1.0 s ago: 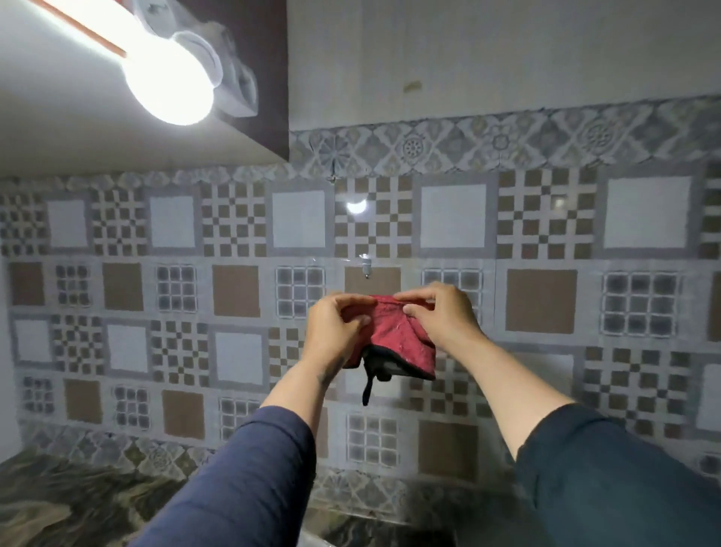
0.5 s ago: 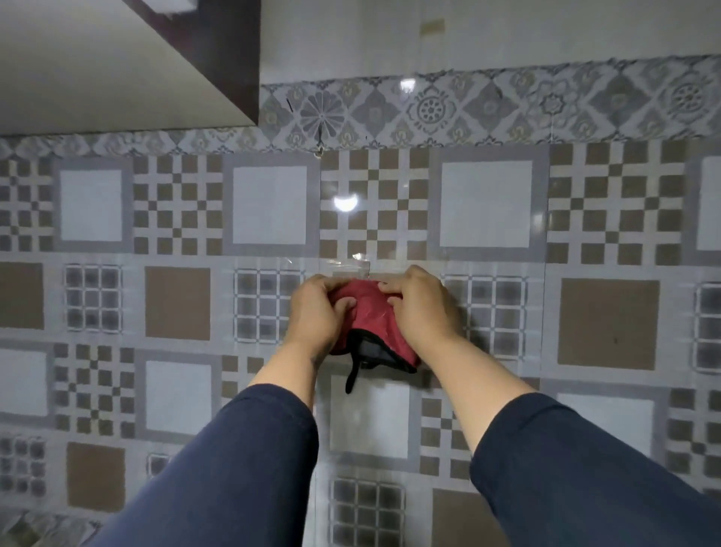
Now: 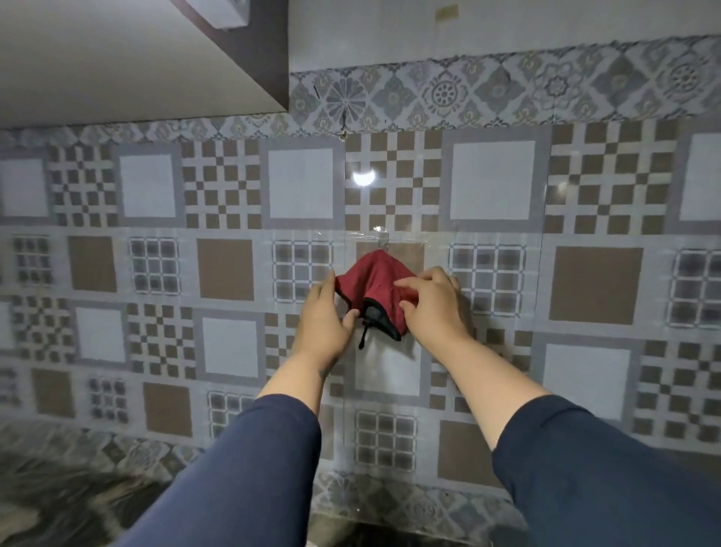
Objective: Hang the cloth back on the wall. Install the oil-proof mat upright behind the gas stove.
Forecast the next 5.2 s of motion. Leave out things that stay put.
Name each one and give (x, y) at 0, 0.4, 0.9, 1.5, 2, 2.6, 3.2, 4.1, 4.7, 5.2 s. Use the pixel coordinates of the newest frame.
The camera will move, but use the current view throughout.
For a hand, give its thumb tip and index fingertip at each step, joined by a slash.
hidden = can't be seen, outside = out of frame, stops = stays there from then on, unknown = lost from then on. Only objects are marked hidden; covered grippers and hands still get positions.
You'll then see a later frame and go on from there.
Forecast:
ribbed silver foil oil-proof mat: hidden outside outside hidden hidden hidden outside (514, 384) (574, 452) (582, 473)
left hand: (355, 309)/(334, 271) outside/(224, 534) unknown
right hand: (405, 299)/(396, 281) outside outside outside outside outside (229, 309)/(171, 314) (607, 254)/(584, 249) (654, 355)/(633, 347) (654, 390)/(633, 383)

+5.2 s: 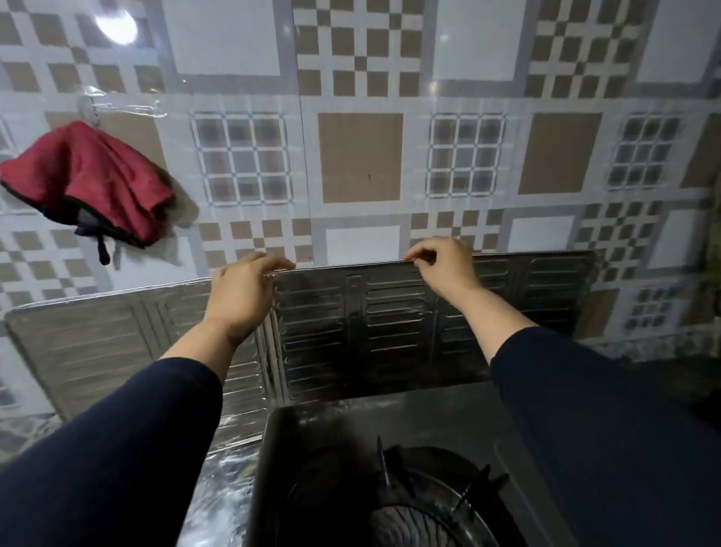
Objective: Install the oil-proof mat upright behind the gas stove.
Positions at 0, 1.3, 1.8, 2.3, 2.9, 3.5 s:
ribbed silver foil oil-proof mat: (360, 344) (425, 353) (439, 350) (446, 350) (441, 352) (437, 350)
left hand: (276, 277)/(291, 265) (206, 302)/(222, 287) (237, 299)/(251, 281) (263, 299)/(263, 285) (257, 291)/(254, 283) (233, 282)/(234, 298)
right hand: (418, 260)/(402, 257) (332, 266)/(296, 260) (346, 260)/(316, 262) (352, 262)/(318, 260) (335, 265)/(309, 259) (325, 277)/(296, 263)

